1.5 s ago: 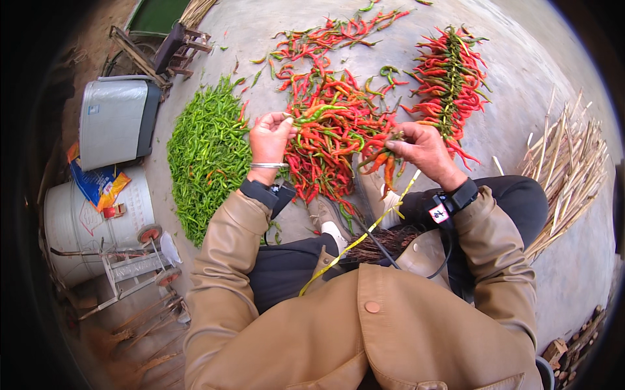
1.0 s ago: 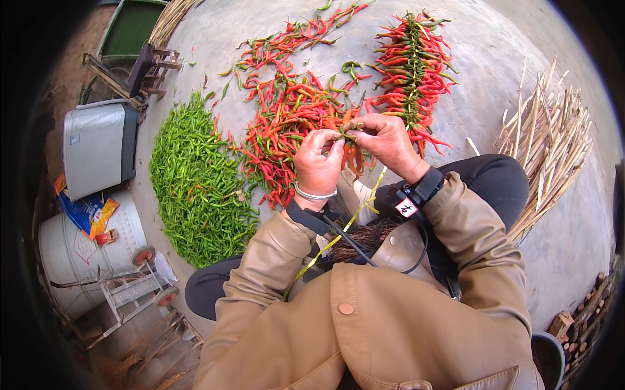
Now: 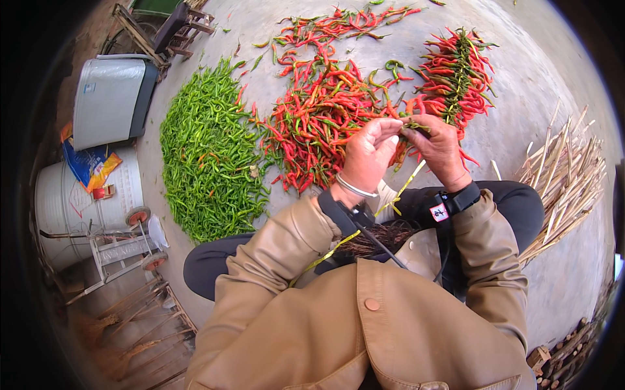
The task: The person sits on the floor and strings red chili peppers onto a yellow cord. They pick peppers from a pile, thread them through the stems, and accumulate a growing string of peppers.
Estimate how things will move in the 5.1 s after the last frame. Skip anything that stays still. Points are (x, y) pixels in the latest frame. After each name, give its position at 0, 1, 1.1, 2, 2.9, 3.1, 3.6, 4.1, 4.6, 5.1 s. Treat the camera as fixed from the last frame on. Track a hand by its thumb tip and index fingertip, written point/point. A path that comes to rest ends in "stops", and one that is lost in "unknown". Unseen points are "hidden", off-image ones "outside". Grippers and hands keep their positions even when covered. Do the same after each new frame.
slender red chili pepper: hidden (351, 112) (375, 116) hidden hidden hidden hidden hidden hidden hidden
left hand: (393, 136)/(397, 123) (344, 119)/(345, 111) (359, 126)/(362, 111) (391, 151)/(398, 131) (280, 114)/(280, 114) (281, 108)/(280, 106) (264, 86)/(266, 81) (295, 145)/(294, 139) (310, 156)/(313, 150) (328, 166)/(333, 163)

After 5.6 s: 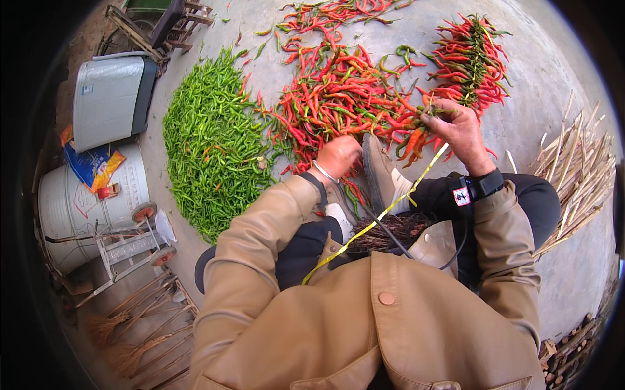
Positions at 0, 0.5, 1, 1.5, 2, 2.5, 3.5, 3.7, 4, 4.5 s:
bunch of red chili peppers: (410, 131) (405, 146) (419, 141) (443, 142) (475, 111) (434, 144) (439, 166) (439, 170) (430, 151) (448, 152)
yellow cord: (369, 227) (369, 227) (369, 227) (369, 227) (361, 236) (336, 218) (387, 202) (398, 198) (399, 206) (404, 207)
long orange-green chili pepper: hidden (391, 93) (394, 97) (435, 77) (477, 59) hidden hidden hidden hidden hidden
left hand: (355, 150)/(359, 147) (381, 127)/(388, 121) (408, 125)/(410, 117) (431, 127)/(433, 99) (428, 161)/(431, 156) (421, 174)/(422, 174) (462, 140)/(462, 129) (474, 135)/(471, 132) (440, 140)/(455, 131) (451, 143)/(451, 138)
right hand: (425, 119)/(424, 107) (413, 131)/(410, 125) (416, 126)/(417, 113) (439, 116)/(439, 112) (515, 104)/(511, 102) (446, 131)/(450, 140) (436, 155)/(430, 141) (436, 150)/(432, 134) (445, 139)/(452, 130) (454, 135)/(459, 121)

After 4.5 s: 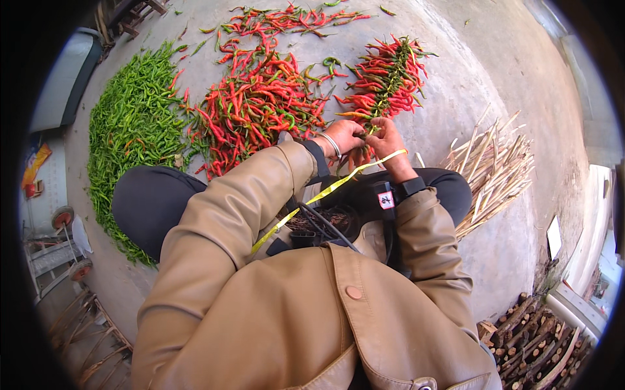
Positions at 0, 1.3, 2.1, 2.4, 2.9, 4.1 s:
bunch of red chili peppers: (359, 152) (362, 140) (363, 125) (367, 133) (369, 136) (392, 87)
yellow cord: (317, 198) (336, 197) (331, 193) (328, 193) (328, 198) (384, 188)
string of tied red chili peppers: (390, 80) (390, 80) (388, 75) (386, 77) (386, 79) (404, 64)
left hand: (362, 143)/(363, 140) (363, 129)/(370, 127) (358, 111)/(365, 116) (365, 119)/(364, 123) (368, 127)/(365, 123) (406, 121)/(409, 105)
right hand: (366, 136)/(372, 124) (404, 121)/(397, 130) (369, 138)/(366, 140) (366, 136)/(367, 133) (385, 133)/(374, 136) (404, 115)/(401, 126)

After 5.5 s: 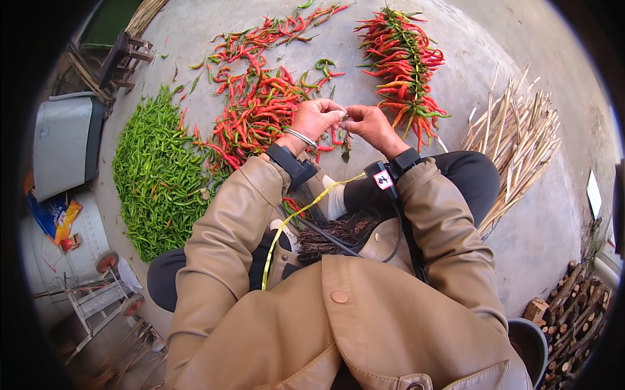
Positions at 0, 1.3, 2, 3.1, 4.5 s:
green chili stalk with leaves: (346, 141) (344, 142) (456, 191) hidden hidden
small curled orange-red chili pepper: hidden hidden hidden (371, 109) (362, 122)
left hand: (342, 112)/(344, 112) (328, 146)/(334, 134) (274, 154)/(271, 168) (293, 103)/(292, 98) (343, 119)/(343, 116)
right hand: (343, 124)/(341, 116) (374, 151)/(356, 128) (491, 134)/(483, 120) (385, 107)/(382, 109) (367, 115)/(368, 114)

